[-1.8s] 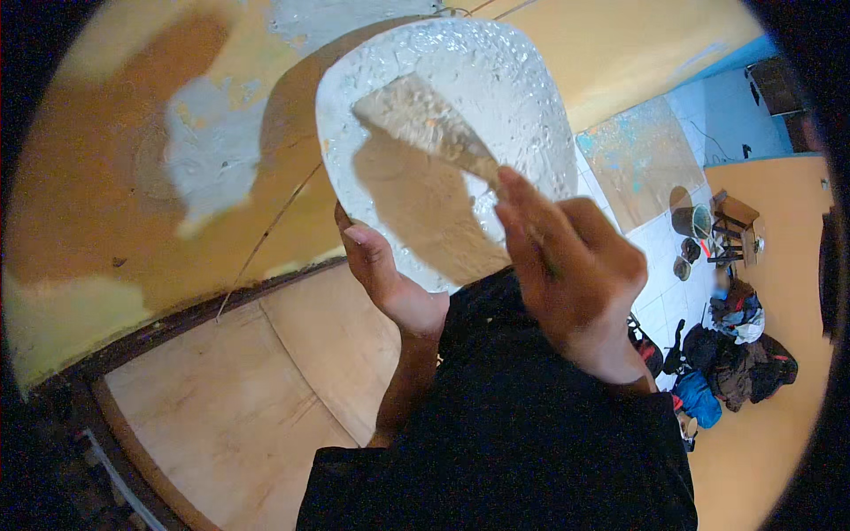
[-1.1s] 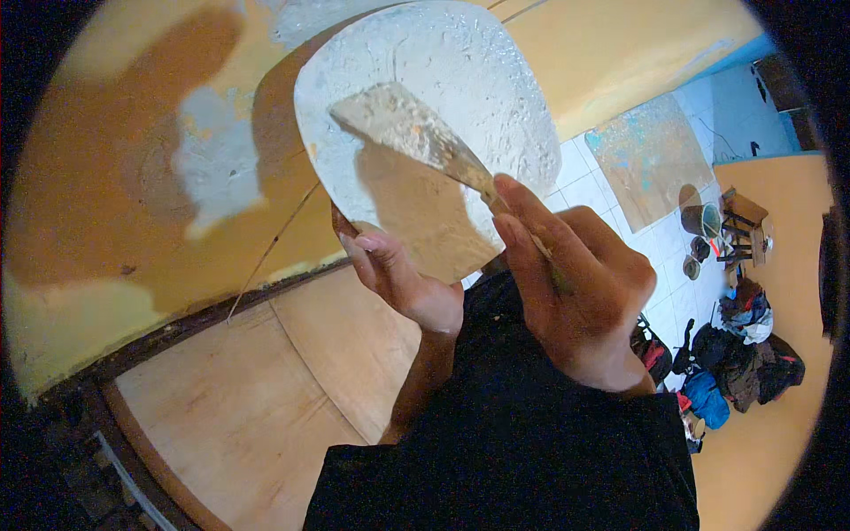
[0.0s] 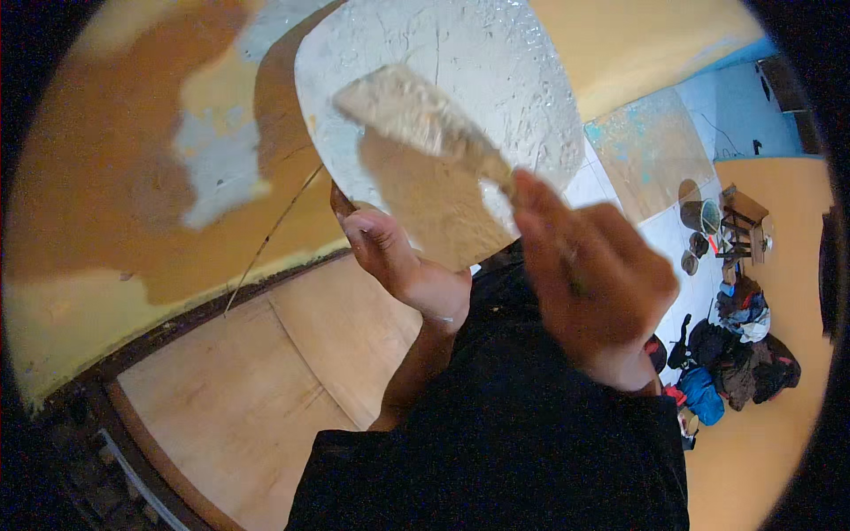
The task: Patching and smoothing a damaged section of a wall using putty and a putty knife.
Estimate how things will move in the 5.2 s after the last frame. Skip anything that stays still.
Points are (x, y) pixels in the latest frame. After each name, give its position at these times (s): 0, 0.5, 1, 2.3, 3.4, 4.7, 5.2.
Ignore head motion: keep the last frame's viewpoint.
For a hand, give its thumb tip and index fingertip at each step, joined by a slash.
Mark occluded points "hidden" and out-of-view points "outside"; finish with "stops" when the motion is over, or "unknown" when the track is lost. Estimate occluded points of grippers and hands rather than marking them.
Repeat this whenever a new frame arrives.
putty-covered white plate: (438, 119) (430, 119) (426, 123) (462, 172) (518, 189) (495, 147) (476, 126)
metal putty knife: (462, 143) (500, 116) (488, 167) (527, 188) (570, 211) (604, 108) (591, 195)
left hand: (348, 217)/(353, 169) (332, 221)/(333, 161) (325, 226)/(330, 159) (314, 236)/(350, 163) (337, 188)/(394, 132) (326, 183)/(371, 128) (321, 208)/(359, 139)
right hand: (542, 220)/(540, 184) (577, 200)/(576, 157) (574, 255)/(580, 206) (625, 223)/(604, 192) (658, 245)/(640, 209) (679, 164)/(675, 112) (676, 255)/(671, 222)

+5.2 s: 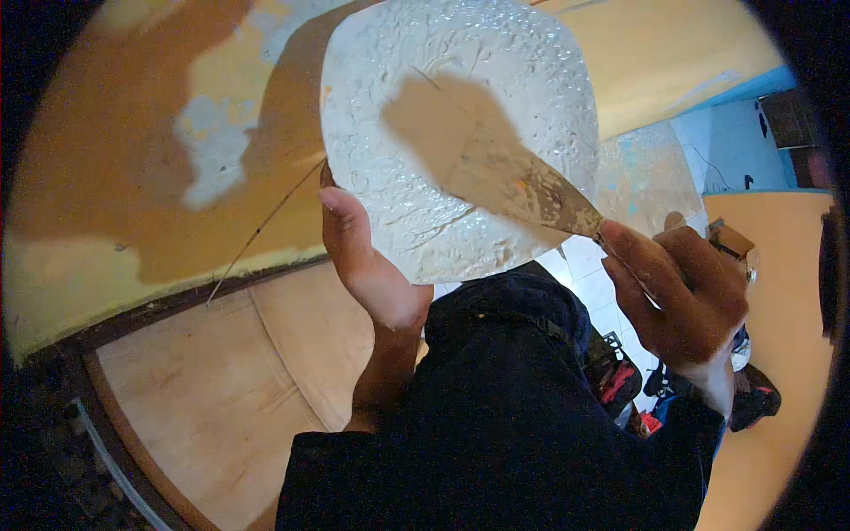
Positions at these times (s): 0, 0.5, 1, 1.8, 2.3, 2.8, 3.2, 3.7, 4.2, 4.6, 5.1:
putty-covered white plate: (460, 137) (450, 133) (415, 133) (415, 124) (409, 107) (399, 120) (389, 123) (382, 124) (398, 124) (372, 131) (390, 116)
metal putty knife: (555, 202) (559, 98) (507, 91) (463, 185) (474, 143) (530, 184) (485, 244) (473, 238) (496, 83) (499, 198) (446, 139)
left hand: (319, 193)/(358, 139) (312, 228)/(342, 163) (372, 254)/(326, 205) (326, 229)/(331, 167) (299, 223)/(312, 169) (284, 226)/(291, 180) (294, 223)/(285, 186) (266, 218)/(278, 171) (277, 235)/(284, 188) (285, 243)/(267, 215) (297, 241)/(280, 192)
right hand: (636, 261)/(626, 226) (643, 173)/(641, 126) (575, 171)/(577, 136) (531, 250)/(537, 212) (551, 229)/(560, 185) (595, 247)/(601, 213) (560, 293)/(557, 260) (545, 283)/(540, 251) (579, 160)/(575, 115) (574, 249)/(575, 212) (519, 222)/(516, 168)

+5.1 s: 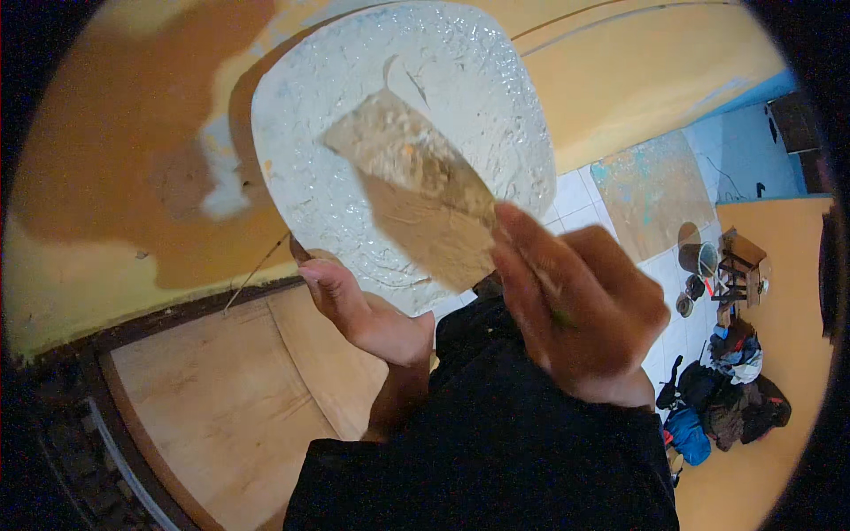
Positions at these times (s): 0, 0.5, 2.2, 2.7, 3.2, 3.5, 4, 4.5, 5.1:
putty-covered white plate: (404, 150) (399, 159) (400, 145) (393, 146) (400, 138) (387, 146) (391, 144) (382, 140) (367, 139)
metal putty knife: (454, 182) (495, 196) (474, 103) (513, 96) (523, 115) (538, 192) (546, 96) (562, 156) (533, 135)
left hand: (319, 268)/(301, 219) (294, 272)/(293, 214) (324, 263)/(293, 238) (311, 279)/(286, 243) (284, 284)/(295, 215) (285, 297)/(270, 245) (296, 290)/(279, 250) (301, 288)/(263, 263) (349, 281)/(273, 295)
right hand: (520, 257)/(516, 212) (552, 271)/(554, 232) (562, 189)/(550, 134) (581, 186)/(589, 138) (576, 211)/(587, 162) (579, 260)/(596, 219) (594, 179)/(604, 134) (614, 234)/(632, 195) (599, 224)/(610, 174)

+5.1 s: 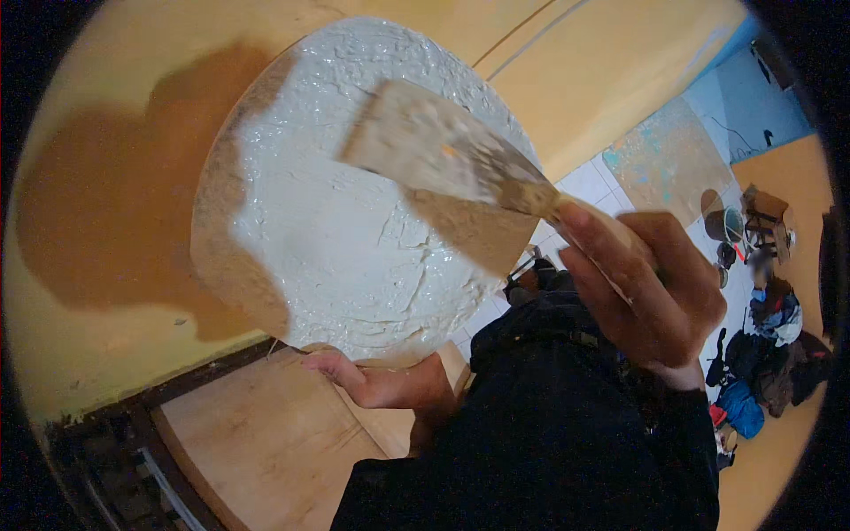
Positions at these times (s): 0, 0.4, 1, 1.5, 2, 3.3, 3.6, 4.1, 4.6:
putty-covered white plate: (365, 192) (376, 191) (365, 200) (352, 227) (346, 258) (380, 281) (392, 273) (392, 256) (389, 245)
metal putty knife: (502, 175) (535, 210) (527, 245) (492, 282) (453, 345) (548, 269) (543, 254) (521, 257) (535, 205)
left hand: (370, 326)/(305, 344) (361, 343)/(321, 338) (357, 321)/(304, 338) (363, 334)/(294, 344) (320, 356)/(293, 336) (277, 369)/(287, 306) (278, 365)/(291, 307) (284, 350)/(293, 291) (278, 329)/(290, 277)
right hand: (585, 247)/(579, 203) (592, 271)/(590, 232) (592, 295)/(591, 264) (559, 334)/(548, 314) (540, 366)/(512, 355) (659, 252)/(591, 265) (673, 244)/(606, 233) (632, 256)/(561, 252) (649, 196)/(584, 171)

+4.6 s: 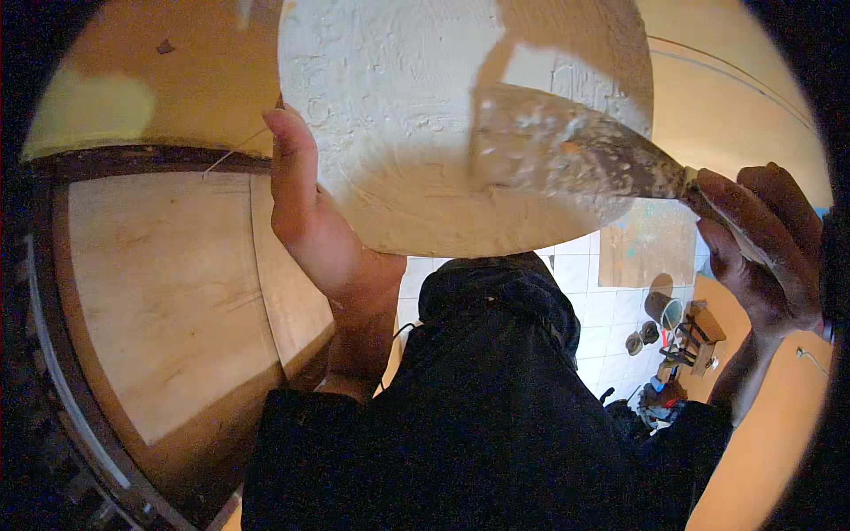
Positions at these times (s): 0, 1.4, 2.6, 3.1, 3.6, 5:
putty-covered white plate: (465, 101) (445, 83) (394, 128) (388, 125) (399, 108) (389, 145)
metal putty knife: (631, 163) (663, 155) (643, 171) (701, 129) (642, 160) (666, 275)
left hand: (265, 121)/(310, 76) (244, 168)/(290, 132) (208, 217)/(229, 178) (179, 233)/(211, 185) (203, 211)/(243, 160) (205, 335)/(229, 240)
right hand: (714, 225)/(711, 168) (745, 244)/(731, 189) (704, 215)/(719, 157) (781, 168)/(780, 133) (688, 199)/(702, 151) (716, 358)/(733, 334)

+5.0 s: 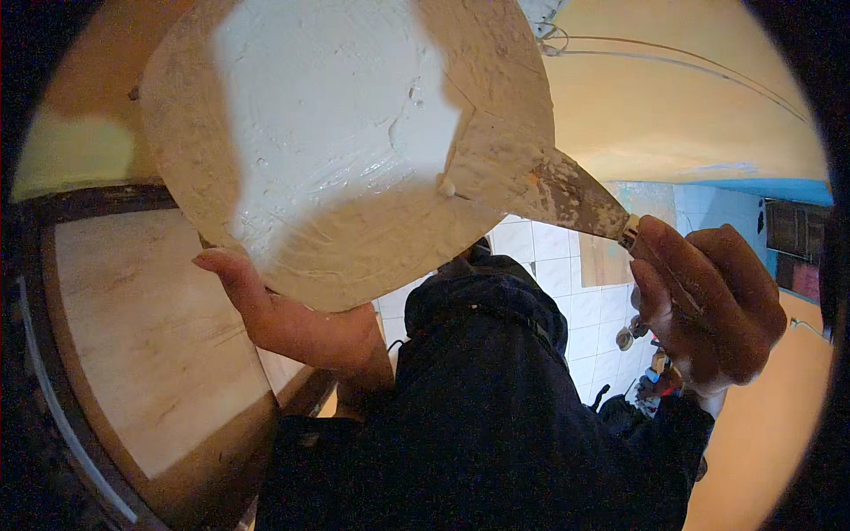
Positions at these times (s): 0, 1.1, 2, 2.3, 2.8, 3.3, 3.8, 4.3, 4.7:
putty-covered white plate: (345, 130) (321, 130) (322, 137) (324, 133) (319, 129) (314, 125) (302, 151) (308, 143) (307, 156)
metal putty knife: (578, 196) (471, 133) (445, 152) (448, 143) (434, 198) (444, 192) (431, 218) (449, 184) (464, 184)
left hand: (205, 266)/(228, 208) (213, 238)/(235, 199) (233, 231)/(248, 201) (247, 235)/(251, 209) unknown
right hand: (658, 271)/(656, 232) (560, 190)/(536, 146) (509, 190)/(503, 148) (519, 188)/(509, 136) (496, 264)/(474, 254) (488, 286)/(466, 272) (470, 295)/(459, 286) (501, 249)/(487, 239) (528, 236)/(509, 222)

